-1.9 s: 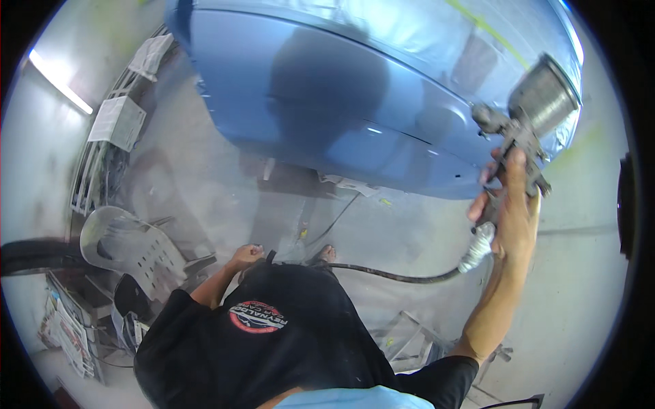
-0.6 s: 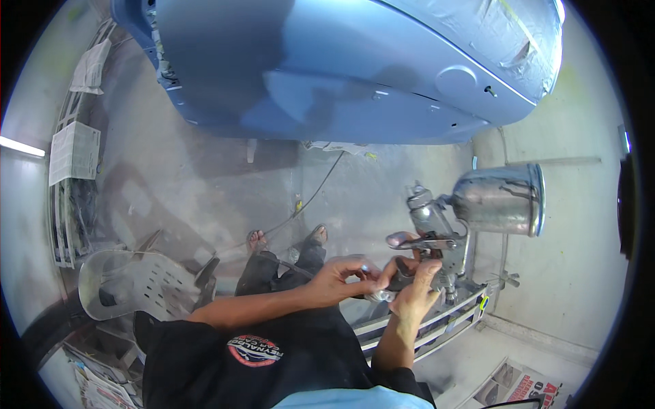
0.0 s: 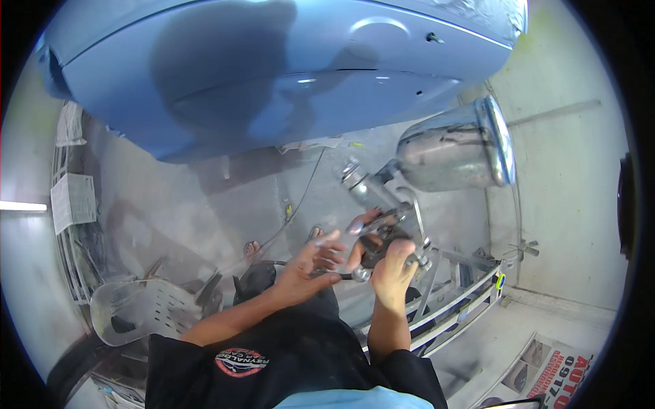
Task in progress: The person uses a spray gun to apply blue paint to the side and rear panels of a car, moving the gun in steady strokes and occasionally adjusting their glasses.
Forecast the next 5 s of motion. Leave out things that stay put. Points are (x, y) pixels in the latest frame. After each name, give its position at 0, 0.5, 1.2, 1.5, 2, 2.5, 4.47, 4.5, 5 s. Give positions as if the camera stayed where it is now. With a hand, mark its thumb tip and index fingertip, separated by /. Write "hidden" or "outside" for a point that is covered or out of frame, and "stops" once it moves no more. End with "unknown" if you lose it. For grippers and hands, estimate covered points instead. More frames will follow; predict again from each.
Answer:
metal spray gun with paint cup: (407, 186) (526, 145) (434, 176) (438, 169) (427, 192) (191, 196) (360, 175) (371, 175) (421, 191)
black air hose: (287, 264) (361, 215) (285, 218) (307, 239) (286, 214) (286, 237) (271, 235) (275, 233) (305, 198)
left hand: (337, 271)/(340, 250) (248, 299)/(240, 296) (234, 303)/(230, 307) (237, 306)/(233, 307) (238, 300)/(232, 298) (216, 294)/(213, 289) (214, 315)/(210, 312) (215, 315)/(211, 312) (202, 313)/(204, 313)
right hand: (413, 243)/(372, 219) (529, 159)/(509, 154) (415, 198)/(415, 190) (432, 196)/(425, 187) (403, 205)/(404, 199) (184, 233)/(187, 215) (338, 201)/(342, 197) (354, 197)/(356, 195) (401, 199)/(397, 199)

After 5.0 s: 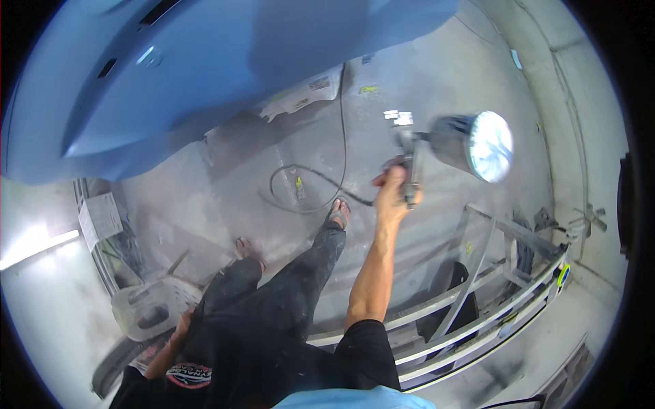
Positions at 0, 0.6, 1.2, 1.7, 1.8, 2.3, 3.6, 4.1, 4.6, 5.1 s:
metal spray gun with paint cup: (432, 146) (499, 99) (392, 141) (369, 163) (329, 182) (187, 219) (190, 225) (189, 264) (131, 261) (78, 252)
black air hose: (305, 169) (347, 182) (275, 188) (288, 177) (272, 183) (230, 202) (252, 244) (209, 255) (202, 255) (237, 214)
left hand: (198, 313)/(202, 311) (199, 313)/(202, 310) (195, 317)/(194, 315) (200, 314)/(198, 307) (197, 309)/(194, 303) (188, 301)/(184, 292) (181, 282)/(179, 275) (170, 278)/(174, 272) (166, 283)/(170, 276) (165, 278)/(171, 274)
right hand: (395, 165)/(392, 163) (484, 109)/(472, 110) (388, 164)/(375, 159) (345, 180)/(355, 175) (310, 196)/(319, 188) (207, 232)/(203, 221) (187, 244)/(191, 237) (178, 269)/(189, 266) (132, 281)/(140, 275) (87, 282)/(92, 272)

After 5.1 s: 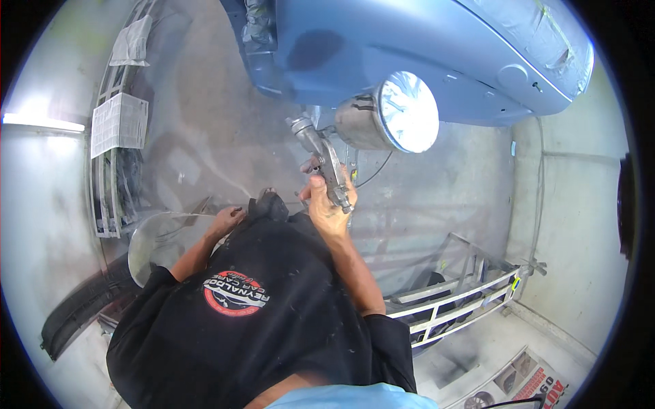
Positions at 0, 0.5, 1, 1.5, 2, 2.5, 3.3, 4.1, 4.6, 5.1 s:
metal spray gun with paint cup: (348, 135) (465, 183) (435, 10) (545, 238) (501, 246) (526, 218) (557, 176) (561, 125) (547, 91) (545, 65)
black air hose: (370, 177) (329, 208) (344, 201) (383, 228) (388, 217) (438, 202) (467, 170) (495, 147) (506, 127) (509, 92)
left hand: (246, 213)/(241, 212) (251, 195)/(247, 192) (307, 189)/(319, 181) (321, 211)/(320, 197) (374, 196)/(359, 189) (434, 186)/(419, 185) (467, 181)/(453, 189) (499, 151)/(491, 162) (511, 134)/(503, 146) (514, 112)/(508, 105)
right hand: (320, 172)/(325, 164) (433, 186)/(422, 178) (437, 36)/(410, 53) (536, 230)/(525, 227) (490, 257)/(483, 248) (520, 227)/(511, 227) (555, 186)/(551, 183) (561, 134)/(558, 132) (551, 102)/(549, 104) (549, 74)/(545, 73)

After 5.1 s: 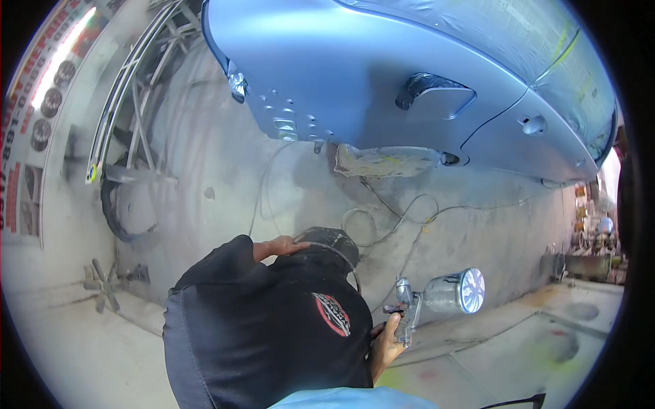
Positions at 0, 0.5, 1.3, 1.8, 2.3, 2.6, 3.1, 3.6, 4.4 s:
metal spray gun with paint cup: (422, 301) (478, 291) (523, 282) (535, 279) (529, 269) (525, 267) (520, 270) (524, 258) (546, 263)
black air hose: (338, 253) (383, 262) (436, 282) (475, 279) (493, 266) (497, 269) (496, 280) (497, 277) (521, 269)
left hand: (296, 252)/(308, 238) (354, 267)/(349, 260) (416, 285)/(399, 299) (468, 289)/(456, 303) (496, 284)/(486, 290) (506, 295)/(497, 291) (504, 304)/(500, 303) (505, 303)/(501, 304) (522, 276)/(518, 269)
right hand: (395, 314)/(396, 306) (460, 311)/(460, 304) (519, 297)/(512, 298) (532, 289)/(529, 286) (528, 277)/(529, 273) (523, 276)/(525, 271) (518, 281)/(519, 274) (523, 271)/(522, 267) (547, 270)/(543, 273)

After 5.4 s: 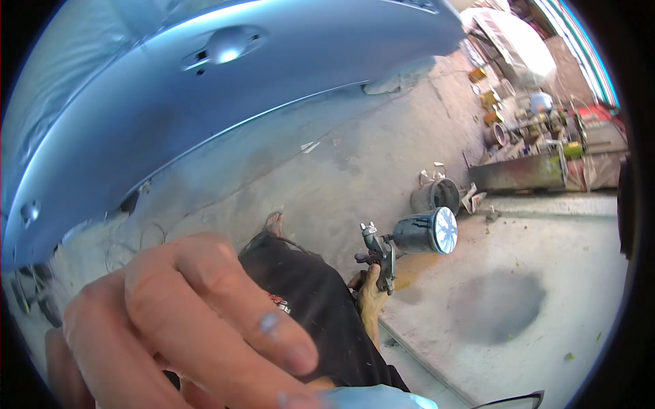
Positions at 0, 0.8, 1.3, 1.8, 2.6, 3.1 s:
metal spray gun with paint cup: (397, 243) (536, 159) (561, 98) (556, 70) (509, 7) outside
black air hose: (297, 246) (396, 185) (457, 166) (472, 120) (478, 60) (466, 47)
left hand: outside (375, 175)/(360, 172) (403, 130)/(392, 141) (414, 126)/(405, 134) (468, 92)/(468, 99) (476, 76)/(478, 84)
right hand: (375, 263)/(369, 257) (537, 171)/(520, 159) (564, 107)/(555, 100) (554, 71)/(550, 73) (510, 6)/(506, 9) outside

